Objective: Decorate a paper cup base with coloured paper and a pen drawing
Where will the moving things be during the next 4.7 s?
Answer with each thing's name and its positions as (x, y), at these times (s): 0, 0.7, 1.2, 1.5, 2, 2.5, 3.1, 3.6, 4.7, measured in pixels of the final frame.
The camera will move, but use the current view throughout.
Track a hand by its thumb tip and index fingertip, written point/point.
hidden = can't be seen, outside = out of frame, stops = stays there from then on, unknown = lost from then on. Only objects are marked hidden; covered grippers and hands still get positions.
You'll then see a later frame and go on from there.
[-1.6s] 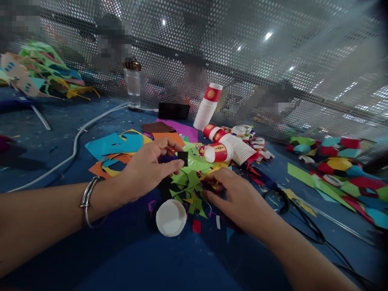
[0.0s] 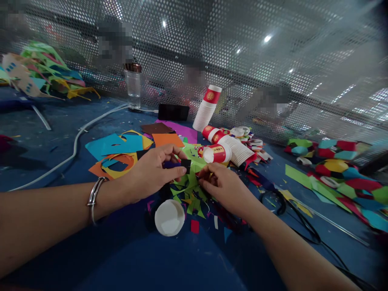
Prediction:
white paper cup base: (170, 217) (170, 217) (170, 217) (170, 217) (170, 217) (170, 217) (170, 217) (170, 217) (183, 185)
blue paper strip with black square: (186, 166) (190, 178) (192, 183) (192, 183) (193, 179) (194, 178) (191, 176) (192, 171) (185, 186)
left hand: (187, 171)/(186, 162) (189, 185)/(193, 177) (191, 190)/(195, 181) (191, 192)/(195, 178) (193, 185)/(191, 171) (195, 185)/(191, 173) (185, 177)/(188, 175) (177, 172)/(180, 151) (183, 205)/(183, 177)
right hand: (204, 182)/(202, 180) (195, 182)/(197, 178) (193, 188)/(198, 182) (193, 190)/(198, 184) (192, 185)/(196, 182) (196, 183)/(203, 191) (199, 178)/(200, 180) (202, 175)/(206, 176) (194, 188)/(199, 188)

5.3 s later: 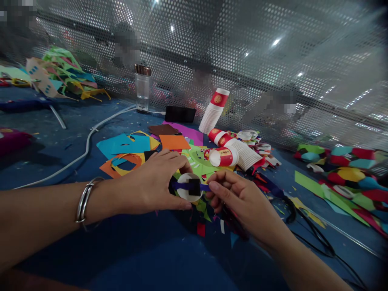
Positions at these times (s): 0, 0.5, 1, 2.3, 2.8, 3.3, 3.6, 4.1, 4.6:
white paper cup base: (190, 187) (190, 185) (189, 186) (190, 193) (191, 192) (191, 192) (190, 195) (184, 203) (183, 205)
blue paper strip with black square: (193, 187) (194, 185) (193, 187) (190, 191) (191, 191) (190, 193) (188, 196) (201, 196) (198, 198)
left hand: (192, 207)/(188, 178) (191, 204)/(188, 177) (192, 207)/(188, 179) (188, 206)/(193, 185) (187, 205)/(196, 183) (188, 206)/(197, 184) (187, 211)/(193, 186) (194, 216)/(192, 188) (203, 213)/(202, 188)
right hand: (207, 181)/(208, 186) (206, 183)/(208, 185) (216, 178)/(219, 183) (202, 194)/(211, 205) (203, 196)/(210, 206) (202, 194)/(211, 207) (211, 182)/(214, 191) (217, 174)/(219, 186) (208, 182)/(212, 196)

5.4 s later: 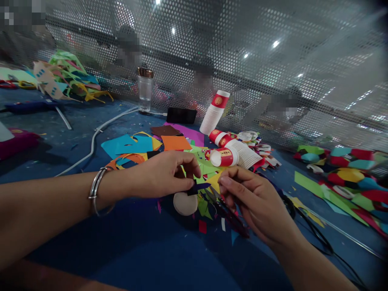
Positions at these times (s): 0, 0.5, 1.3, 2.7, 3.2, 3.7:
blue paper strip with black square: (193, 188) (189, 197) (187, 202) stops
left hand: (193, 184)/(198, 179) (190, 194)/(200, 178) (187, 186)/(195, 187) unknown
right hand: (218, 175)/(219, 184) (229, 166)/(234, 178) (217, 174)/(220, 183) (211, 178)/(207, 183) (209, 179)/(206, 184) (215, 177)/(212, 180)

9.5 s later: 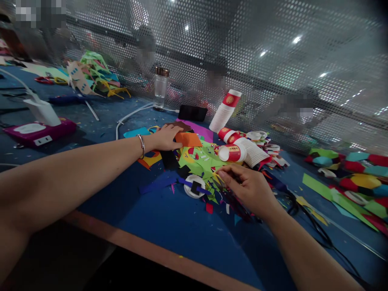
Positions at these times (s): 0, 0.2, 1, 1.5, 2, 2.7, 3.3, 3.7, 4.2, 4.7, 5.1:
white paper cup base: (195, 186) (195, 186) (195, 186) (195, 186) (195, 186) (195, 186) hidden hidden hidden (207, 170) (207, 173)
blue paper strip with black square: (196, 188) (196, 188) (196, 188) (196, 188) (196, 188) (196, 188) hidden hidden hidden (195, 179) (197, 183)
orange paper square: (189, 140) (188, 140) (210, 136) (214, 142) (217, 143) (230, 93) (209, 180) (204, 181) (207, 171) (211, 157) (208, 168)
left hand: (180, 143)/(181, 135) (180, 144)/(181, 136) (182, 139)/(182, 134) (183, 137)/(182, 130) (217, 147)/(217, 142) (214, 99)/(215, 96) (195, 189)/(195, 193) (191, 195)/(191, 197) (197, 189)/(198, 192) (206, 162)/(210, 162) (207, 160)/(212, 161)
right hand: (219, 173)/(216, 177) (217, 173)/(214, 177) (223, 171)/(220, 174) (231, 168)/(227, 172) (233, 169)/(230, 173) (219, 179)/(215, 184) (224, 175)/(220, 179) (224, 175)/(223, 182) (224, 175)/(219, 177) (221, 173)/(216, 177) (211, 175)/(216, 186)

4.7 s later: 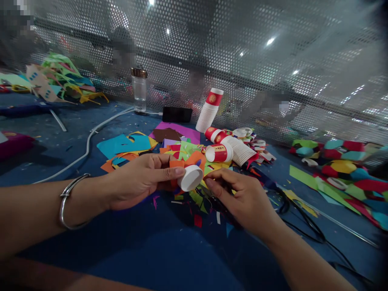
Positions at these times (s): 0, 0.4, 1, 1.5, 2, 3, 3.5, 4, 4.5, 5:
white paper cup base: (191, 178) (192, 180) (187, 177) (182, 168) (182, 179) (176, 180) (175, 168) (172, 156) (168, 141) (177, 165)
blue paper strip with black square: (178, 190) (180, 194) (175, 191) (172, 182) (170, 193) (159, 196) (167, 186) (166, 174) (163, 160) (170, 186)
orange paper square: (186, 167) (187, 179) (184, 175) (182, 167) (180, 178) (173, 181) (174, 170) (172, 156) (169, 142) (171, 162)
left hand: (187, 169)/(193, 168) (189, 167)/(195, 166) (187, 167)/(191, 167) (180, 160)/(185, 158) (185, 170)/(187, 171) (179, 174)/(181, 167) (174, 160)/(179, 158) (170, 152)/(171, 150) (161, 140)/(161, 137) (179, 155)/(178, 158)
right hand: (206, 180)/(201, 184) (196, 182)/(203, 194) (191, 189)/(196, 192) (204, 179)/(207, 189) (205, 177)/(202, 172) (199, 189)/(194, 185) (200, 188)/(196, 187) (200, 181)/(203, 174) (199, 173)/(201, 168) (218, 162)/(215, 164)

